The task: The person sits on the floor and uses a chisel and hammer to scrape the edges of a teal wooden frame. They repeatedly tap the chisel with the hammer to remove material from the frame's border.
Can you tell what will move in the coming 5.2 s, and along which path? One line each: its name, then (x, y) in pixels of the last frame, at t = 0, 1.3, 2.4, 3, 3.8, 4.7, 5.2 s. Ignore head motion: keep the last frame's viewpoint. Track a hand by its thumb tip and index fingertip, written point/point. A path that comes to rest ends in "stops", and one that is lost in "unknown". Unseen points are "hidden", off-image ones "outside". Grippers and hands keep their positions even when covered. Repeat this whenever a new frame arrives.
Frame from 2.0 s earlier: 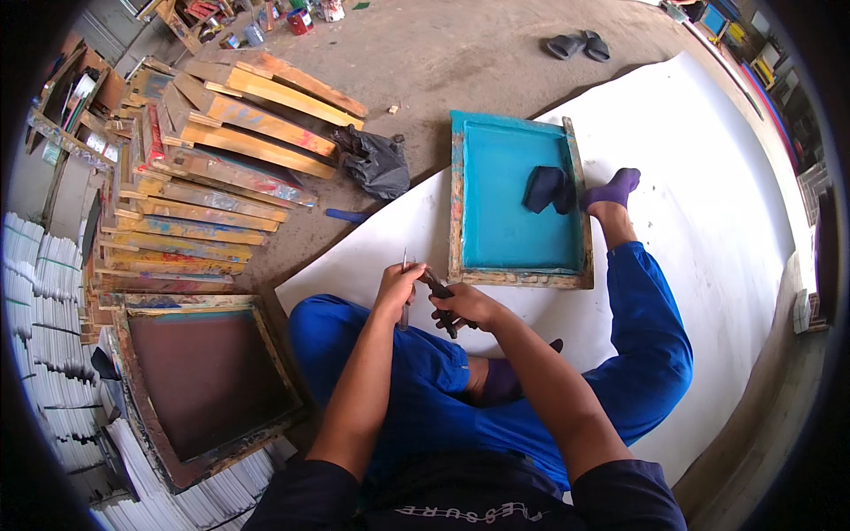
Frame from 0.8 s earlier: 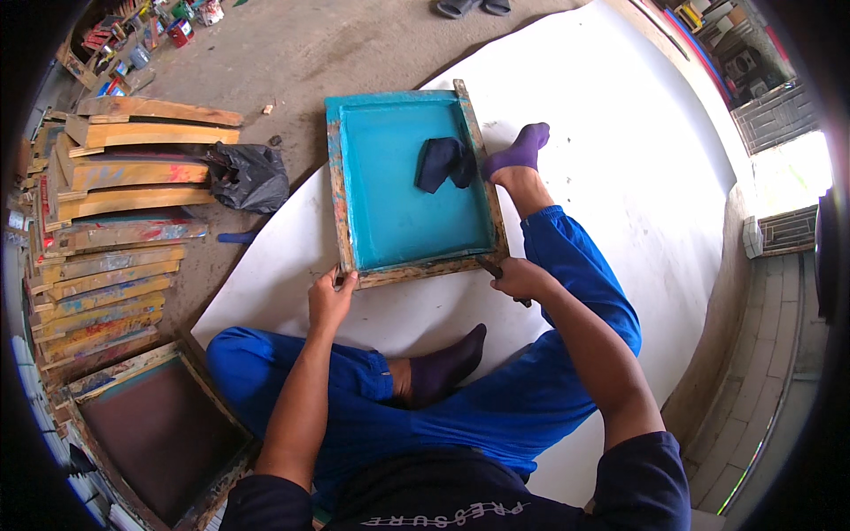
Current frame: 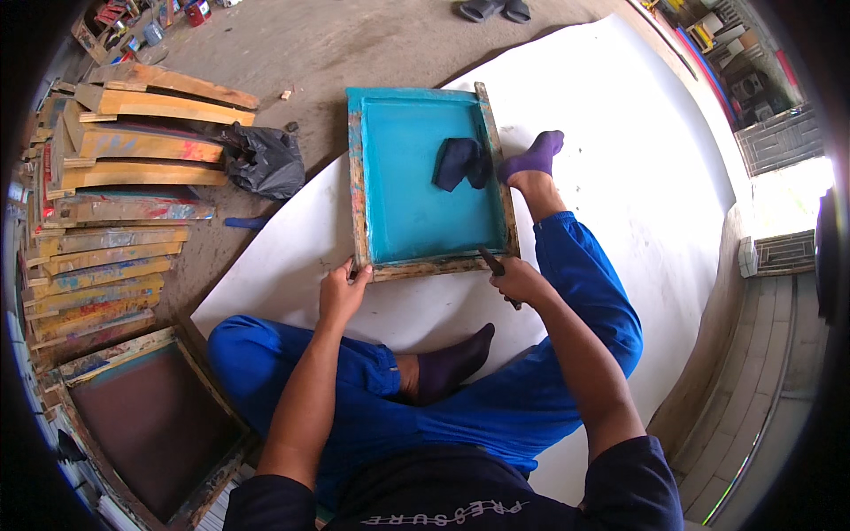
dark metal pliers: (499, 272) (484, 284) (371, 304) (411, 305) (474, 285) (493, 283) (476, 281)
small red-handled screwdriver: (352, 272) (351, 273) (338, 277) (320, 270) (344, 274) (348, 269) (350, 269)
left hand: (369, 267)/(359, 257) (369, 267)/(358, 259) (348, 270)/(341, 274) (330, 267)/(323, 281) (359, 267)/(348, 259) stops
right hand: (494, 282)/(500, 285) (481, 292)/(488, 293) (359, 313)/(362, 315) (400, 311)/(402, 310) (470, 298)/(477, 302) (484, 288)/(494, 293) (477, 294)/(479, 300)

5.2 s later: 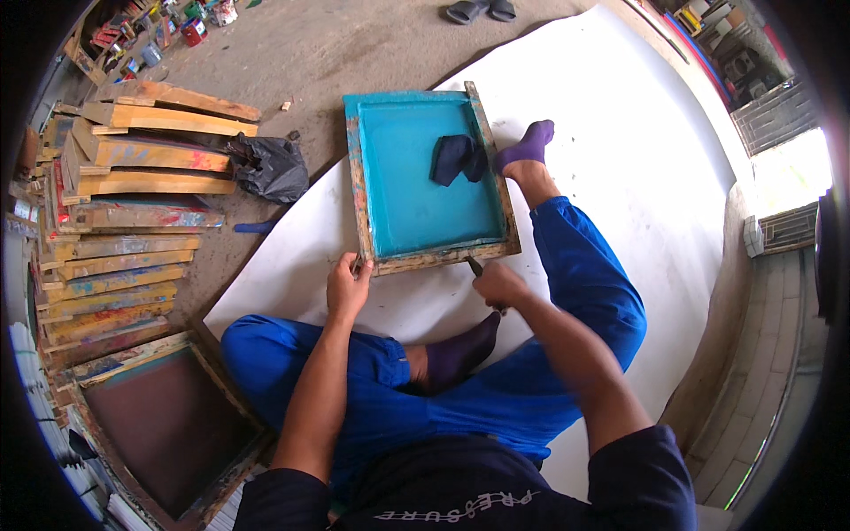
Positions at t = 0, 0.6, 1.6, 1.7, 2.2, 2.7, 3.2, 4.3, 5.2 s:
dark metal pliers: (479, 272) (474, 270) (432, 289) (413, 294) (372, 293) (460, 286) (477, 273) (436, 288) (452, 287)
small red-handled screwdriver: (356, 267) (355, 269) (349, 270) (350, 281) (314, 271) (341, 267) (348, 269) (348, 278) (332, 268)
left hand: (370, 262)/(359, 259) (369, 264)/(358, 260) (365, 261)/(361, 263) (371, 273)/(374, 274) (335, 264)/(334, 273) (358, 259)/(354, 264) (363, 262)/(357, 263) (370, 268)/(367, 267) (347, 263)/(340, 278)
right hand: (481, 284)/(484, 290) (483, 283)/(485, 283) (432, 300)/(439, 293) (409, 308)/(413, 300) (360, 299)/(368, 307) (449, 291)/(453, 298) (466, 277)/(473, 285) (431, 300)/(439, 299) (441, 294)/(446, 302)

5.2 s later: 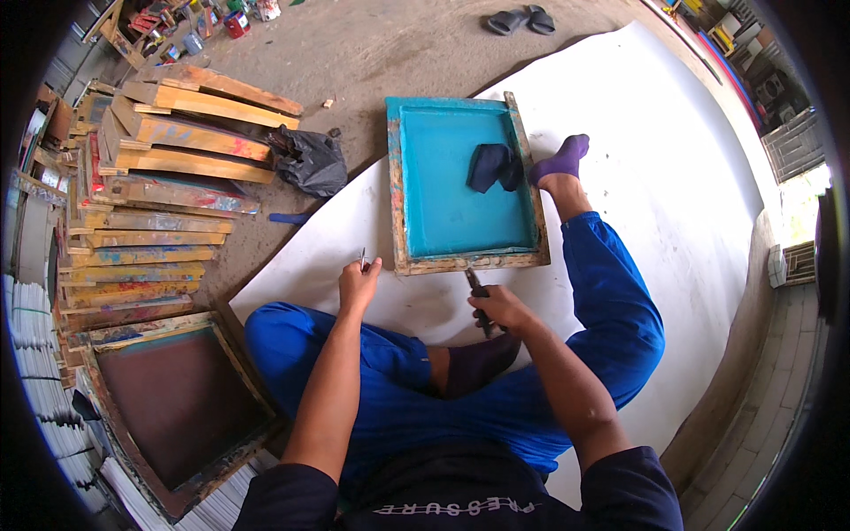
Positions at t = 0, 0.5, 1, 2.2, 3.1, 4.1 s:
dark metal pliers: (479, 293) (498, 287) (511, 283) (444, 292) (397, 286) (493, 289)
small red-handled screwdriver: (363, 264) (375, 269) (377, 267) (381, 279) (341, 254) (353, 259)
left hand: (378, 261)/(369, 275) (390, 263)/(382, 277) (391, 262)/(384, 272) (400, 266)/(404, 274) (362, 251)/(355, 263) (361, 250)/(354, 260)
right hand: (468, 299)/(473, 307) (488, 294)/(497, 301) (496, 284)/(509, 291) (442, 297)/(452, 295) (391, 295)/(391, 288) (485, 297)/(495, 303)

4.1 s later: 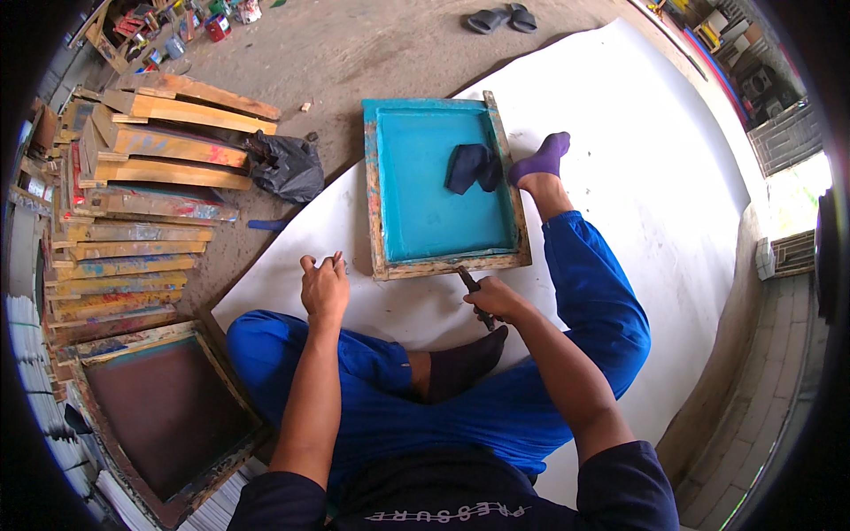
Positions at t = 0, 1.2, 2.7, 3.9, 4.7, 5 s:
dark metal pliers: (474, 291) (457, 294) (480, 287) (473, 278) (393, 303) (394, 304)
small red-handled screwdriver: (332, 264) (363, 275) (339, 271) (373, 272) (357, 274) (348, 271)
left hand: (339, 256)/(333, 265) (373, 270)/(366, 275) (346, 269)/(344, 266) (377, 274)/(379, 268) (374, 275)/(372, 284) (364, 270)/(359, 280)
right hand: (466, 299)/(476, 305) (448, 301)/(453, 308) (471, 292)/(476, 301) (473, 289)/(482, 290) (385, 315)/(390, 316) (385, 313)/(390, 316)

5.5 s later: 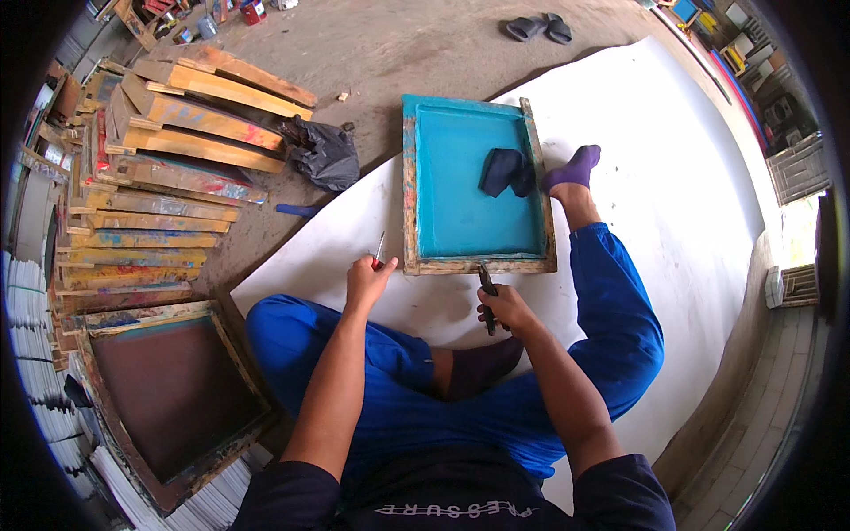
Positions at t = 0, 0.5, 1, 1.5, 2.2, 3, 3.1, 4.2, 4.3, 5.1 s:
dark metal pliers: (489, 291) (488, 281) (487, 285) (417, 300) (435, 302) (487, 289) (486, 286) (441, 299) (436, 299) (447, 294)
small red-handled screwdriver: (376, 260) (381, 262) (386, 260) (384, 269) (359, 256) (388, 266) (390, 265) (396, 272) (396, 272) (360, 263)
left hand: (395, 260)/(381, 273) (401, 261)/(384, 275) (405, 258)/(392, 271) (401, 267)/(400, 278) (378, 252)/(372, 268) (404, 265)/(402, 268) (405, 265)/(401, 268) (413, 275)/(415, 276) (412, 275)/(414, 278) (376, 263)/(365, 275)
right hand: (478, 291)/(481, 300) (481, 291)/(493, 303) (479, 292)/(488, 296) (407, 311)/(411, 315) (426, 306)/(431, 314) (488, 300)/(495, 309) (495, 297)/(498, 306) (439, 311)/(449, 311) (433, 312)/(442, 312) (437, 298)/(440, 303)

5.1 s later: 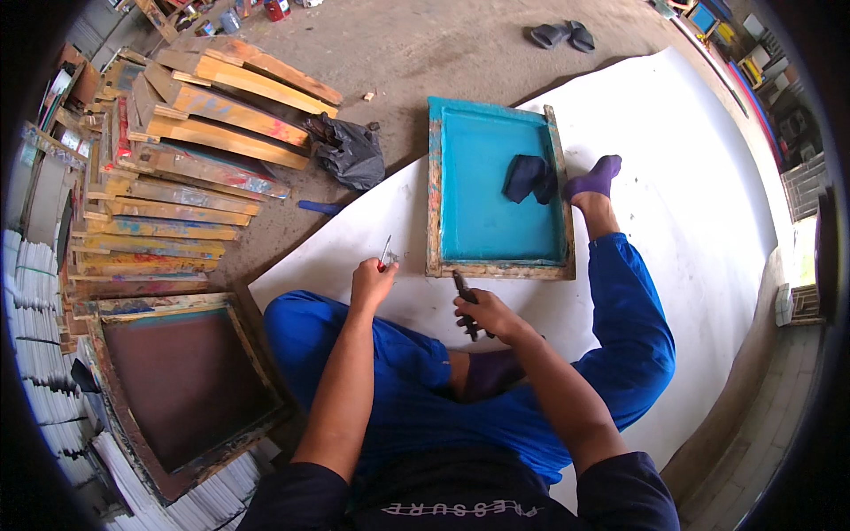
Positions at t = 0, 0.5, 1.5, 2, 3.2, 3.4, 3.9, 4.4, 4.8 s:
dark metal pliers: (466, 297) (503, 288) (495, 284) (490, 294) (497, 292) (494, 288) (492, 277) (498, 299) (498, 288)
small red-handled screwdriver: (381, 263) (413, 269) (420, 270) (411, 273) (402, 266) (408, 267) (419, 272) stops
left hand: (397, 263)/(385, 275) (427, 269)/(410, 281) (432, 275)/(416, 282) (431, 274)/(423, 284) (421, 266)/(406, 278) (426, 268)/(413, 276) (431, 276)/(420, 282) (429, 270)/(421, 277) (429, 268)/(420, 280)
right hand: (456, 301)/(458, 306) (494, 292)/(506, 309) (495, 292)/(503, 293) (482, 302)/(489, 304) (494, 305)/(507, 307) (494, 303)/(505, 304) (499, 291)/(507, 290) (494, 310)/(505, 313) (492, 301)/(503, 299)

